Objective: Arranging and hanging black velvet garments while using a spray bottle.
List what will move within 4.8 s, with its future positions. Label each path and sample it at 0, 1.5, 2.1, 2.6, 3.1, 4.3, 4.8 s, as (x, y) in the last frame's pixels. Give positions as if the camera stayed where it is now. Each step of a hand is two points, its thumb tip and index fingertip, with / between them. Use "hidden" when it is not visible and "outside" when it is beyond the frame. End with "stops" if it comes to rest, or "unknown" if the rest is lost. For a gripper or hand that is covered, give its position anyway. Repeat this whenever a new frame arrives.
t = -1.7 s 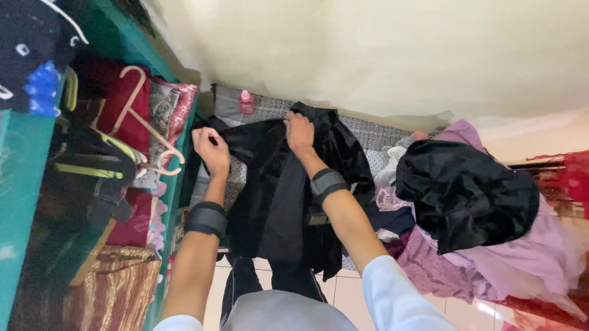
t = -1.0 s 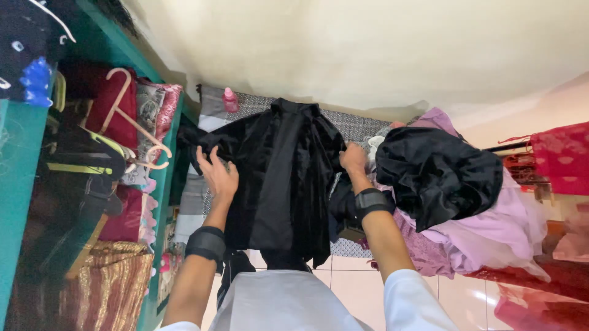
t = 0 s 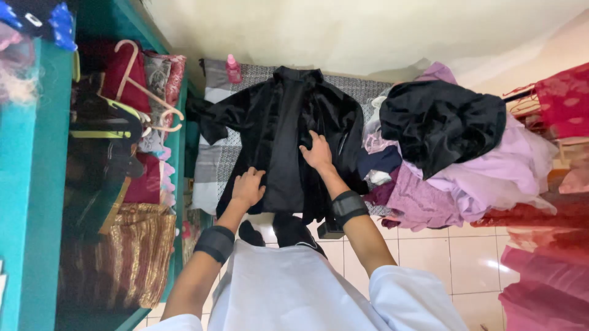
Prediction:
small pink spray bottle: (233, 70) (233, 70) (233, 70) (232, 63) (285, 84) (362, 163) (389, 174)
left hand: (263, 188)/(263, 172) (269, 204)/(257, 186) (250, 138)/(239, 125) (242, 64)/(222, 48) (292, 79)/(284, 66) (309, 166)/(305, 156) (289, 165)/(297, 147)
right hand: (300, 147)/(312, 129) (310, 203)/(314, 193) (297, 159)/(299, 149) (276, 102)/(278, 95) (278, 99)/(295, 68) (361, 169)/(379, 149) (391, 175)/(423, 156)

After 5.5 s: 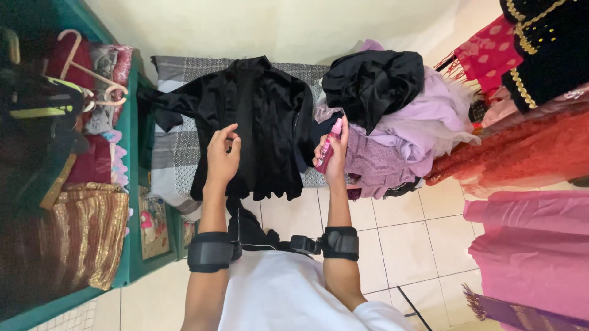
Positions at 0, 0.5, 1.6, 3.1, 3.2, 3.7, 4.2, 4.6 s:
small pink spray bottle: (329, 145) (305, 145) (319, 152) (312, 151) (313, 150) (315, 147) (314, 137) (312, 125)
left hand: (238, 139)/(237, 125) (308, 129)/(302, 123) (245, 141)/(238, 145) (214, 143)/(214, 140) (216, 141)/(215, 138) (217, 136)/(217, 134) (214, 124)/(215, 123) (210, 108)/(211, 107)
right hand: (333, 139)/(348, 118) (299, 144)/(316, 118) (314, 157)/(322, 135) (308, 155)/(317, 133) (309, 154)/(318, 133) (312, 151)/(320, 131) (310, 141)/(320, 120) (308, 131)/(317, 110)

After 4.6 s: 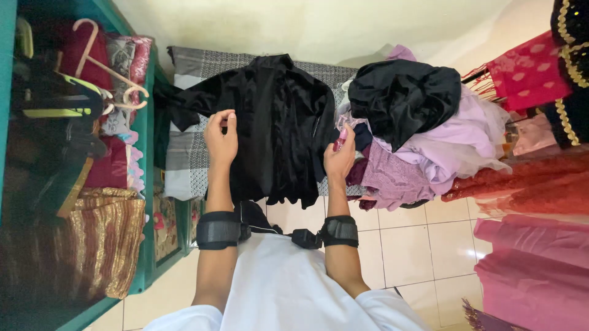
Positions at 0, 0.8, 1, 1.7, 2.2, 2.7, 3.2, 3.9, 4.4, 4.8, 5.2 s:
small pink spray bottle: (341, 140) (343, 133) (341, 130) (337, 114) (339, 108) (336, 106) (321, 95) (304, 96) (296, 102) (289, 106) (283, 109)
left hand: (232, 114)/(232, 113) (229, 116)/(229, 113) (228, 117)/(225, 111) (223, 93)/(221, 102) (221, 91)/(221, 94) (226, 90)/(223, 97) (210, 88)/(207, 86) (204, 92)/(202, 89) (200, 99)/(198, 95) (194, 105)/(193, 100) (189, 110)/(187, 105)
right hand: (334, 144)/(346, 123) (337, 136)/(352, 114) (334, 134)/(349, 112) (332, 120)/(348, 99) (333, 111)/(348, 92) (331, 109)/(346, 88) (316, 101)/(329, 76) (300, 101)/(308, 77) (291, 108)/(297, 83) (285, 112)/(289, 86) (279, 116)/(283, 90)

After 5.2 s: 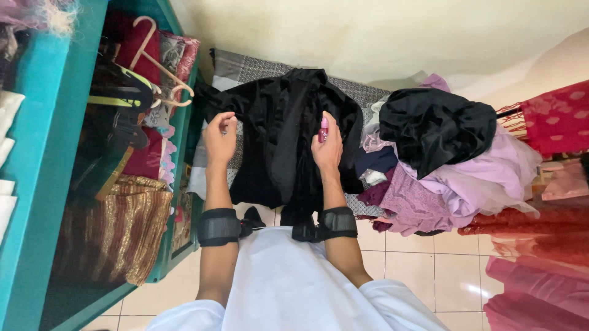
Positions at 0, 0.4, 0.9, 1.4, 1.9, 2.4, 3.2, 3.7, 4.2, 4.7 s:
small pink spray bottle: (323, 130) (317, 133) (324, 135) (321, 136) (328, 143) (333, 146) (357, 148) (358, 154) (355, 159) (359, 163)
left hand: (234, 118)/(232, 113) (229, 121)/(227, 116) (228, 121)/(227, 116) (233, 121)/(232, 116) (234, 123)/(233, 118) (235, 124)/(234, 119) (238, 124)/(237, 119) (242, 127)/(241, 121) (246, 131)/(245, 127) (252, 131)/(250, 127)
right hand: (318, 135)/(326, 111) (312, 140)/(319, 115) (321, 140)/(329, 116) (317, 141)/(323, 118) (324, 150)/(330, 126) (329, 150)/(335, 129) (352, 152)/(366, 132) (353, 158)/(366, 139) (350, 164)/(362, 143) (354, 170)/(365, 148)

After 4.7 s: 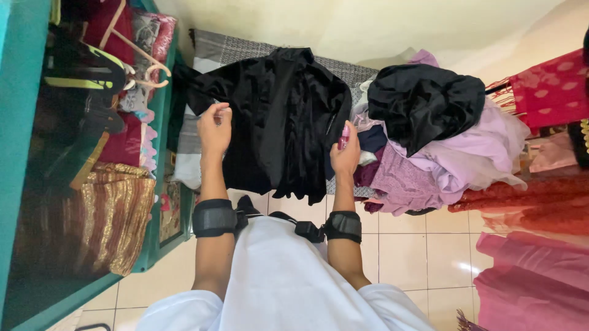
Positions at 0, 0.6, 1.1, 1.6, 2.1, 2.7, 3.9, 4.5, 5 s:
small pink spray bottle: (343, 137) (346, 146) (344, 165) (337, 175) (335, 195) (337, 212) (285, 220) (279, 215) (279, 213)
left hand: (229, 109)/(227, 105) (235, 128)/(234, 123) (251, 163)/(249, 157) (237, 172)/(235, 165) (233, 182)/(232, 174) (227, 189)/(227, 180) (203, 191)/(203, 182) (195, 191)/(194, 181) (190, 187)/(189, 178)
right hand: (339, 145)/(349, 121) (341, 153)/(352, 130) (337, 165)/(347, 147) (330, 176)/(340, 158) (329, 198)/(339, 180) (331, 211)/(345, 197) (279, 222)/(289, 204) (275, 218)/(281, 199) (275, 217)/(282, 198)

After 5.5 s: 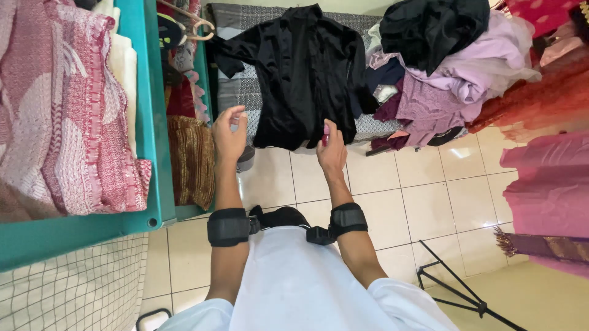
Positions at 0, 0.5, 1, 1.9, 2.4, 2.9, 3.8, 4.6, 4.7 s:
small pink spray bottle: (326, 135) (333, 126) (340, 114) (352, 90) (372, 54) (377, 38) outside outside outside
left hand: (245, 115)/(243, 107) (245, 115)/(244, 108) (247, 112)/(245, 105) (260, 84)/(258, 77) (277, 35)/(275, 31) (269, 33)/(266, 29) (264, 36)/(261, 33) (258, 52)/(255, 49) (256, 51)/(254, 48)
right hand: (322, 143)/(327, 119) (329, 133)/(335, 110) (339, 118)/(345, 95) (348, 95)/(354, 70) (365, 63)/(374, 40) (371, 45)/(380, 21) outside outside outside

